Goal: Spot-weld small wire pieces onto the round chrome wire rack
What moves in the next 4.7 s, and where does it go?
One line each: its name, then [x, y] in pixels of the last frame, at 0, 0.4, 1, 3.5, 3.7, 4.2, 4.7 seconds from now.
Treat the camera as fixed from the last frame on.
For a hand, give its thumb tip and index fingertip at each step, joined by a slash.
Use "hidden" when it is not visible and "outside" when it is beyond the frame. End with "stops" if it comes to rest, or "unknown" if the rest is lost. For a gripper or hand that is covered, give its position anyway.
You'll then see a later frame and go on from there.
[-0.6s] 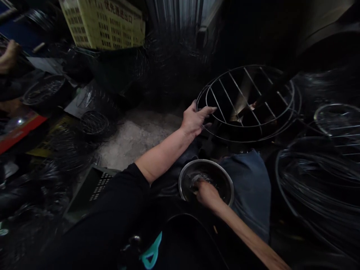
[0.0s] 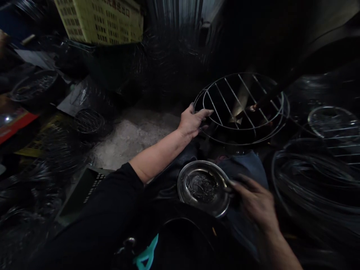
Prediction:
round chrome wire rack: [242, 108] [241, 106] [241, 97] [240, 99] [239, 99] [242, 98] [242, 101]
small wire piece: [228, 184] [254, 160] [240, 121] hidden hidden hidden hidden
small wire piece: hidden hidden hidden hidden hidden [243, 187] [243, 167]
left hand: [214, 110]/[205, 107] [216, 107]/[206, 102] [218, 100]/[206, 91] [215, 96]/[204, 94] [215, 97]/[205, 96] [217, 99]/[206, 97] [219, 102]/[207, 101]
right hand: [228, 181]/[230, 175] [250, 160]/[254, 156] [241, 120]/[241, 121] [194, 185]/[191, 183] [201, 182]/[198, 181] [241, 185]/[243, 186] unknown

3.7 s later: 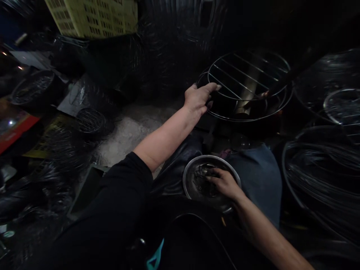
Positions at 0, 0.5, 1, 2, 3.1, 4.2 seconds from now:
round chrome wire rack: [246, 85] [251, 84] [251, 87] [250, 85] [259, 77] [255, 84]
small wire piece: hidden [252, 181] [252, 160] [252, 109] [251, 108] hidden
left hand: [219, 85]/[208, 84] [222, 86]/[209, 85] [224, 91]/[211, 90] [229, 87]/[211, 83] [229, 82]/[218, 78] [230, 68]/[221, 64]
right hand: [206, 177]/[203, 176] [249, 179]/[251, 179] unknown

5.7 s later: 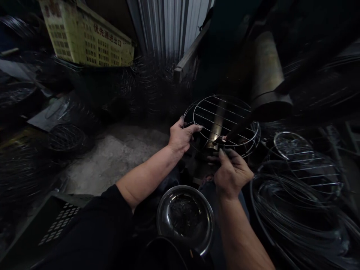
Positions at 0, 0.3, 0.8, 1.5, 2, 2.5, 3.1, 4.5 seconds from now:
round chrome wire rack: [222, 125] [222, 126] [222, 126] [220, 129] [219, 132] [218, 132] [218, 128] [218, 122]
small wire piece: hidden hidden hidden hidden hidden hidden [228, 166] [221, 147]
right hand: [220, 149]/[221, 149] [220, 145]/[222, 146] [224, 145]/[224, 145] [191, 221]/[185, 222] [203, 227]/[195, 228] [200, 221]/[191, 221] [230, 169]/[231, 166] [221, 148]/[223, 149]

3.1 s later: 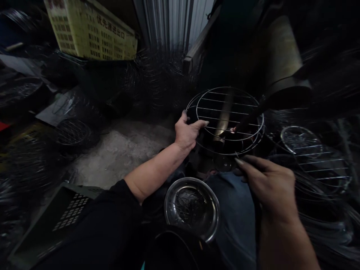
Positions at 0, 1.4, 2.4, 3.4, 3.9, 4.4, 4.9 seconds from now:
round chrome wire rack: [226, 120] [226, 114] [225, 119] [223, 121] [220, 122] [223, 132] [221, 131]
small wire piece: [236, 157] [229, 138] hidden hidden hidden hidden hidden
left hand: [208, 121]/[188, 109] [212, 115]/[193, 105] [203, 107]/[195, 100] [198, 108]/[193, 107] [193, 110]/[189, 108] [203, 123]/[192, 117] [198, 125]/[189, 121]
right hand: [238, 160]/[238, 158] [230, 139]/[232, 140] [240, 155]/[240, 150] [232, 143]/[229, 141] [187, 208]/[182, 203] [197, 223]/[186, 212] [205, 225]/[196, 223]

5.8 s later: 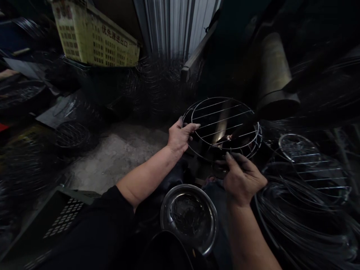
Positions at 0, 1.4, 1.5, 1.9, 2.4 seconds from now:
small wire piece: hidden hidden hidden [227, 165] [224, 150]
right hand: [227, 153]/[230, 154] [187, 215]/[182, 215] [189, 211]/[183, 208] [228, 169]/[228, 165] [226, 151]/[228, 152]

